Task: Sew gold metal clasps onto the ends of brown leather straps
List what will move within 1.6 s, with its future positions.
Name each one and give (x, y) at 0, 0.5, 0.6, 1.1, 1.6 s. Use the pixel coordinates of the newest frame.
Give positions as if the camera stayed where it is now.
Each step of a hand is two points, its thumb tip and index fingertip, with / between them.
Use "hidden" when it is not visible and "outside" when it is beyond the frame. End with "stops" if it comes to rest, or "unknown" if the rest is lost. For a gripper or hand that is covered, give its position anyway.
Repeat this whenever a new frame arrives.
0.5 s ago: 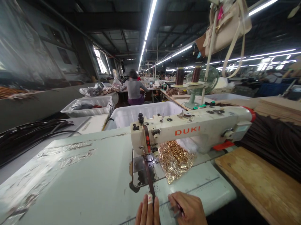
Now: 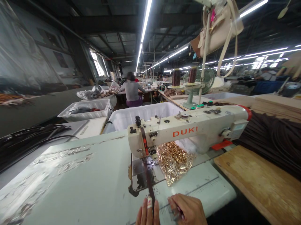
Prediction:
right hand: (172, 200)/(175, 212) (172, 203)/(171, 209) (172, 205)/(171, 209) (173, 206)/(170, 205) (173, 206)/(170, 207)

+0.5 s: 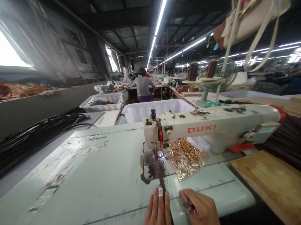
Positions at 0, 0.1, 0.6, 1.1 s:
left hand: (160, 208)/(167, 193) (161, 209)/(167, 194) (169, 209)/(167, 193) (168, 211)/(167, 194)

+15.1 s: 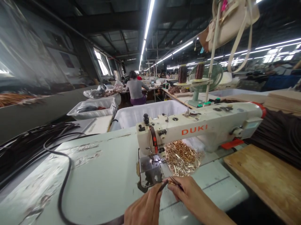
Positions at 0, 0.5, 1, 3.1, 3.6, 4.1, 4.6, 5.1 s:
brown leather strap: (60, 200) (60, 204) (53, 209) (58, 202) (51, 208) (43, 224) (44, 217) (50, 212)
small dark thread snips: (178, 184) (173, 195) hidden (178, 197) (173, 205) (175, 204) (173, 206) (175, 203)
gold metal clasp: (169, 181) (165, 185) hidden (165, 195) (162, 196) (165, 209) (162, 209) (163, 203)
right hand: (167, 185)/(169, 194) (166, 190)/(165, 193) (172, 209)/(161, 198) (168, 195)/(168, 201) (168, 205)/(165, 210) (167, 207)/(172, 223) (166, 209)/(169, 220) (162, 207)/(169, 212)

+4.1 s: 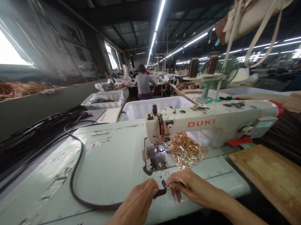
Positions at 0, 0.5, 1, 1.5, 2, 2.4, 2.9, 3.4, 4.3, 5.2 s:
brown leather strap: (72, 181) (72, 177) (76, 174) (77, 170) (76, 159) (80, 156) (87, 150) (107, 138) (105, 137) (100, 139)
small dark thread snips: (176, 184) (174, 186) (176, 185) (172, 175) hidden hidden hidden hidden hidden hidden
gold metal clasp: (167, 187) (164, 187) (165, 183) (162, 171) hidden hidden hidden hidden hidden hidden
left hand: (154, 192)/(158, 199) (156, 190)/(164, 193) (159, 187)/(165, 184) (159, 173)/(162, 175) (154, 158)/(157, 160) (154, 156)/(156, 153) (153, 157)/(159, 155) (153, 154)/(157, 152) (153, 155)/(159, 150) (153, 153)/(159, 152)
right hand: (169, 185)/(172, 199) (168, 187)/(170, 197) (164, 186)/(170, 191) (163, 173)/(169, 181) (160, 162)/(159, 161) (160, 160)/(156, 161) (163, 158)/(161, 158) (164, 159)/(162, 159) (164, 155)/(161, 156) (168, 156)/(163, 156)

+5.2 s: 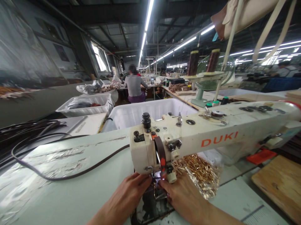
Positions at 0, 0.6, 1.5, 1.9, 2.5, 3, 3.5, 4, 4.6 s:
brown leather strap: (49, 179) (51, 178) (39, 176) outside (50, 213) (36, 219) (41, 220) outside outside
left hand: (148, 185)/(156, 182) (147, 182)/(156, 178) (144, 178)/(151, 178) (147, 181)/(149, 178) (146, 179)/(148, 174) (146, 178)/(148, 171) (147, 176)/(149, 171) (151, 190)/(147, 191) (144, 176)/(142, 182)
right hand: (170, 187)/(162, 187) (169, 184)/(160, 183) (165, 195)/(157, 194) (167, 173)/(164, 174) (166, 173)/(161, 177) (168, 173)/(164, 179) (165, 174)/(163, 178) (159, 180)/(160, 174) (159, 186)/(158, 179)

